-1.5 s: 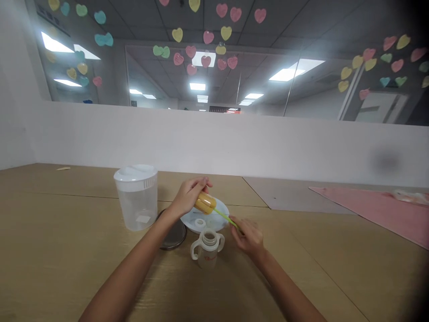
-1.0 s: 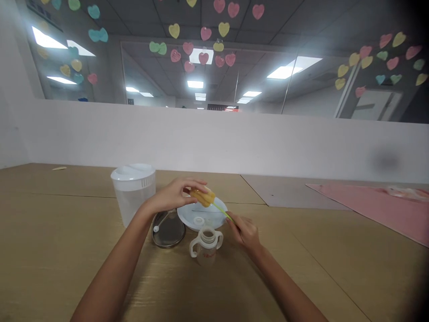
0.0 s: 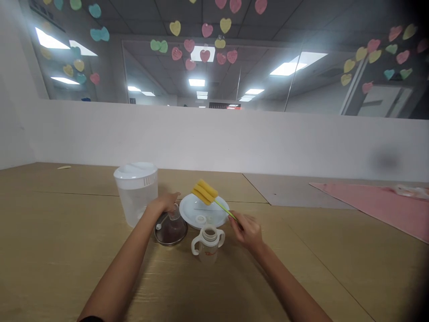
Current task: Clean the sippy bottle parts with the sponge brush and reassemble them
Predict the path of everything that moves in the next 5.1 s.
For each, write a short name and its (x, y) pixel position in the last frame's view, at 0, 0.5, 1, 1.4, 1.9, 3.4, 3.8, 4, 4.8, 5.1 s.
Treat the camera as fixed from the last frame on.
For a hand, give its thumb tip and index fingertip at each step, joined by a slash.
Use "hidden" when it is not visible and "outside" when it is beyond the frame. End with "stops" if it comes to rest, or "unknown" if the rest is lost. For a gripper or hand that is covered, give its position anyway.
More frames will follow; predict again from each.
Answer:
yellow sponge brush with green handle: (214, 199) (213, 200) (217, 197) (226, 190) (220, 194) (225, 188) stops
clear silicone nipple: hidden hidden hidden (198, 186) (197, 181) (198, 183) (200, 185) (198, 185) (172, 226) (166, 231)
left hand: (171, 215)/(181, 194) (194, 210)/(202, 203) (212, 220)/(210, 221) (203, 192)/(201, 185) (201, 184)/(200, 171) (199, 185)/(200, 180) (198, 186)/(200, 182) (197, 186)/(200, 181) (175, 226)/(175, 217) (190, 209)/(191, 205)
right hand: (231, 217)/(227, 214) (231, 217)/(227, 214) (233, 215)/(230, 212) (238, 210)/(234, 207) (234, 213)/(230, 209) (237, 209)/(235, 207) stops

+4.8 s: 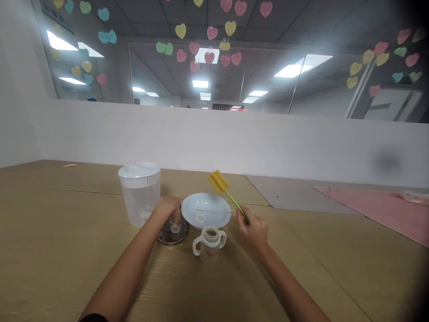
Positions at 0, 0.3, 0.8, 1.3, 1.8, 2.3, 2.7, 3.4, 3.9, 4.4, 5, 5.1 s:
yellow sponge brush with green handle: (225, 191) (225, 191) (224, 191) (225, 191) (214, 202) (220, 193) (224, 191) (223, 191) stops
white screw collar ring: (201, 217) (201, 217) (201, 217) (204, 184) (207, 187) (203, 182) (179, 209) (167, 226) (175, 224) stops
left hand: (177, 225)/(177, 216) (193, 210)/(193, 206) (202, 218)/(200, 219) (207, 185)/(204, 180) (208, 186)/(212, 179) (208, 186)/(205, 173) (183, 207)/(179, 203) (173, 226)/(170, 221) (180, 225)/(173, 221) (181, 227)/(182, 220) stops
right hand: (239, 210)/(237, 208) (239, 210)/(238, 209) (239, 210)/(237, 210) (239, 210)/(237, 208) (231, 217)/(229, 215) (237, 212)/(234, 211) stops

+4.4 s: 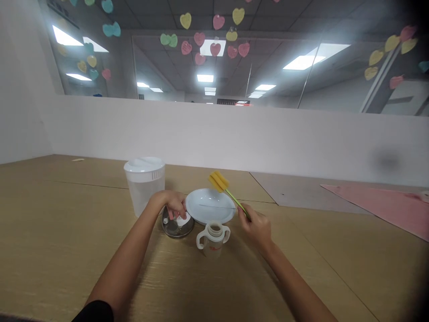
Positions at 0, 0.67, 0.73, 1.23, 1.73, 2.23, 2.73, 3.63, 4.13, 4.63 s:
yellow sponge brush with green handle: (225, 190) (225, 190) (225, 190) (225, 190) (225, 189) (234, 187) (220, 194) (216, 199) (222, 205) (219, 197)
sippy bottle with white handles: (213, 239) (213, 239) (213, 239) (213, 239) (213, 243) (204, 187) (194, 185) (199, 184) (213, 196) (199, 177)
left hand: (185, 222)/(185, 215) (186, 222)/(181, 215) (187, 222)/(183, 216) (201, 209)/(197, 205) (217, 250)/(219, 230) (206, 196)/(210, 181) (196, 189)/(202, 177) (196, 190)/(206, 181) (210, 203)/(222, 194) (194, 182)/(207, 176)
right hand: (241, 208)/(239, 207) (241, 208)/(239, 207) (241, 208)/(239, 207) (241, 207)/(239, 207) (241, 207)/(240, 207) (248, 208)/(244, 205) (236, 212)/(235, 208) (230, 216)/(230, 214) (231, 214)/(230, 214) (237, 211)/(238, 212)

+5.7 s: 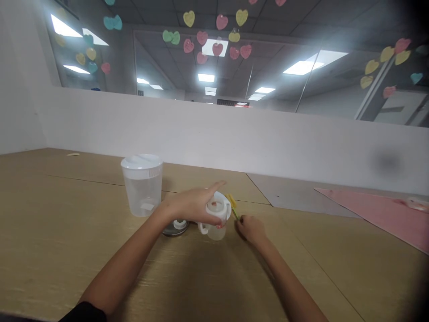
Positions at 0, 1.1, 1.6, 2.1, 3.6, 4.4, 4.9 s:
sippy bottle with white handles: (215, 218) (208, 235) stops
clear straw with white weighted ball: (166, 214) (166, 214) (166, 214) (166, 213) (199, 192) (206, 199) (213, 205)
thin wire straw brush: (214, 207) (214, 207) (215, 208) (215, 208) (203, 214) (213, 215) (217, 218)
left hand: (222, 222)/(226, 183) (181, 200)/(178, 197) unknown
right hand: (239, 219)/(241, 223) (234, 210)/(230, 214) (234, 210)/(231, 213) (235, 209)/(232, 211) (212, 261)/(207, 268) (221, 254)/(212, 252) (222, 248)/(215, 247)

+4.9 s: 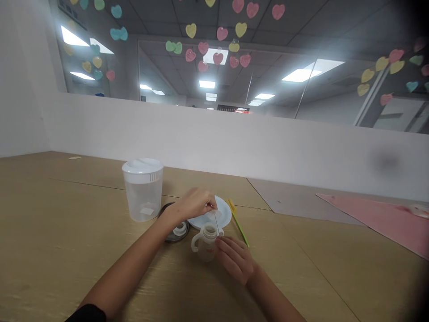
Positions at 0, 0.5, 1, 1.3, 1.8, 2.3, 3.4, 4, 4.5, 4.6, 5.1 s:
clear straw with white weighted ball: (212, 210) (215, 215) (215, 211) (215, 211) (217, 214) (215, 214) (208, 206) (203, 211) (208, 199) (210, 195) (218, 206)
thin wire straw brush: (217, 224) (218, 221) (219, 219) (219, 219) (223, 220) (224, 223) (222, 217) (219, 215) (218, 212) (218, 212) (220, 215)
left hand: (211, 207)/(216, 210) (210, 208)/(217, 213) (213, 210)/(219, 215) (211, 206)/(216, 210) (216, 213)/(216, 219) (218, 215)/(222, 215) (211, 202)/(213, 202) (197, 207)/(200, 209) (209, 203)/(209, 204) (210, 201)/(211, 201) (219, 211)/(218, 210)
right hand: (222, 255)/(214, 254) (223, 241)/(215, 237) (222, 230)/(216, 226) (221, 230)/(217, 225) (221, 224)/(227, 229) (229, 228)/(230, 242) (234, 233)/(239, 252) (235, 220)/(236, 233) (232, 215)/(232, 229) (231, 216)/(231, 229) (228, 218)/(227, 229)

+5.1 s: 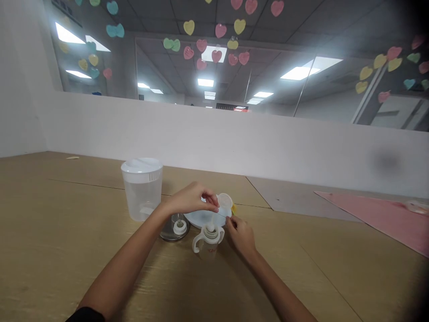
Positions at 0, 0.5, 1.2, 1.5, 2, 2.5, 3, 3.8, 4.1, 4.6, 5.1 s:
white screw collar ring: (180, 227) (180, 227) (180, 227) (180, 227) (179, 228) (173, 219) (219, 214) (228, 227) (228, 230) (231, 218) (230, 223)
clear straw with white weighted ball: (218, 205) (216, 224) (212, 232) (212, 232) (212, 232) (212, 232) hidden hidden hidden hidden hidden
left hand: (220, 210)/(218, 209) (214, 230)/(209, 224) (181, 207)/(178, 213) (178, 218)/(176, 215) (179, 227)/(179, 220) (172, 216)/(175, 213) (209, 208)/(212, 210) (224, 216)/(225, 218) (222, 216)/(223, 216) (228, 228)/(235, 211) (227, 226)/(223, 214)
right hand: (228, 217)/(227, 228) (229, 217)/(227, 227) (229, 217)/(228, 228) (228, 217)/(229, 228) (229, 216)/(229, 228) (233, 212)/(234, 222) (235, 223)/(236, 209) (222, 232)/(231, 215) (222, 237)/(232, 218) (224, 224)/(234, 209) (223, 227)/(232, 212)

